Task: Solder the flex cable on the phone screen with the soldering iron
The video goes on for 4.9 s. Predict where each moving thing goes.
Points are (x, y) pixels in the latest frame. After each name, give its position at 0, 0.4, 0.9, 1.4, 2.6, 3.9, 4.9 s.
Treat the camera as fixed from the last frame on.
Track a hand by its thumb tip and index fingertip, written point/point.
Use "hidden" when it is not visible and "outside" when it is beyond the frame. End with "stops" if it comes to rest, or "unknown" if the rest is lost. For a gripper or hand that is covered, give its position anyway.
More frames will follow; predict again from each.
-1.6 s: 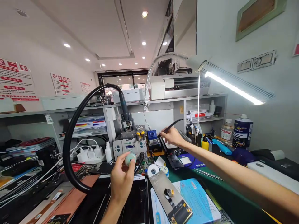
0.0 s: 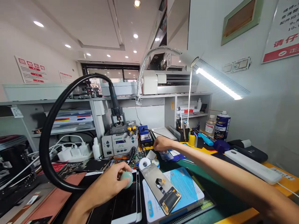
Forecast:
green desoldering wick spool: (126, 179) (126, 185) (128, 188) (126, 188) stops
round metal tin lid: hidden hidden hidden hidden (156, 165) (155, 164) (163, 156)
small white wipe: (151, 155) (152, 148) (159, 150) (165, 152) stops
left hand: (131, 178)/(132, 174) (127, 184)/(131, 182) (130, 180)/(129, 176) (131, 162)/(130, 160) (156, 176)/(157, 162) (155, 178)/(155, 159) (156, 170)/(150, 158)
right hand: (152, 149)/(153, 147) (152, 149)/(153, 147) (153, 155)/(153, 152) (148, 155)/(149, 152) (156, 172)/(152, 172) (155, 172)/(151, 174) (166, 161)/(159, 157)

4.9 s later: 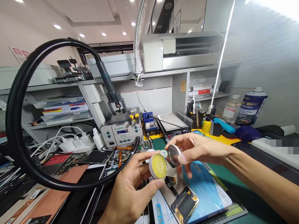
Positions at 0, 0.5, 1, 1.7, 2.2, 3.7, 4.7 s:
green desoldering wick spool: (130, 184) (130, 184) (130, 184) (130, 184) (134, 189) (196, 168) (196, 171)
round tin of yellow flux: (158, 166) (122, 146) (117, 148) (108, 151) (114, 153) (165, 164) (170, 168)
round metal tin lid: (174, 155) (174, 144) (181, 158) hidden hidden (184, 151) (184, 151)
left hand: (166, 177)/(157, 156) (117, 148)/(126, 146) (105, 144)/(120, 145) (93, 144)/(112, 146) (104, 143)/(120, 146) (158, 154)/(175, 158) (164, 159)/(176, 159)
right hand: (180, 164)/(169, 154) (172, 152)/(173, 149) (174, 154)/(174, 151) (137, 199)/(140, 198) (125, 186)/(130, 185) (178, 161)/(184, 171) (179, 166)/(179, 173)

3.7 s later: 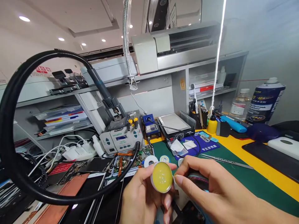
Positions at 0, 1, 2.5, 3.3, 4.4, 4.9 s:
round tin of yellow flux: (162, 177) (167, 183) (170, 186) (171, 187) stops
left hand: (153, 166)/(174, 170) (160, 173)/(175, 170) (164, 179)/(175, 169) (167, 181)/(176, 171) stops
right hand: (173, 177)/(181, 189) (178, 181)/(178, 190) (180, 186)/(181, 198) (178, 182)/(179, 193) (183, 184)/(183, 193) (180, 182)/(180, 193)

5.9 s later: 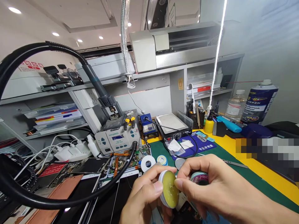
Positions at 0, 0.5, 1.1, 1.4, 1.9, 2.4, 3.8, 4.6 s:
green desoldering wick spool: (199, 180) (199, 182) (199, 182) (201, 179) (198, 181) (198, 176) (196, 176) (205, 174)
round tin of yellow flux: (169, 189) (171, 190) (171, 191) (170, 190) (172, 191) (172, 191) (167, 184) (166, 178)
left hand: (163, 180)/(176, 172) (165, 182)/(176, 173) (165, 182)/(176, 173) (164, 181)/(174, 171) (166, 183)/(175, 170) (168, 186)/(177, 173) (160, 177)/(171, 169) (165, 180)/(165, 163)
right hand: (171, 186)/(179, 189) (171, 187)/(180, 192) (177, 191)/(181, 191) (179, 193)/(183, 186) (175, 187)/(180, 189) (177, 188)/(187, 195) (176, 176)/(182, 186) (180, 158)/(187, 172)

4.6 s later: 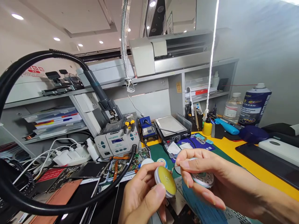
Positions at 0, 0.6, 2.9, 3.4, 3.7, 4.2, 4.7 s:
green desoldering wick spool: (202, 176) (208, 176) (207, 188) (189, 172) (188, 174) (155, 166) (118, 149)
round tin of yellow flux: (165, 181) hidden outside stops
right hand: (178, 161)/(185, 174) (184, 162)/(188, 168) (190, 166)/(188, 171) (187, 156)/(171, 160) (188, 155)/(169, 154) (190, 145)/(173, 145) (165, 150)/(164, 152)

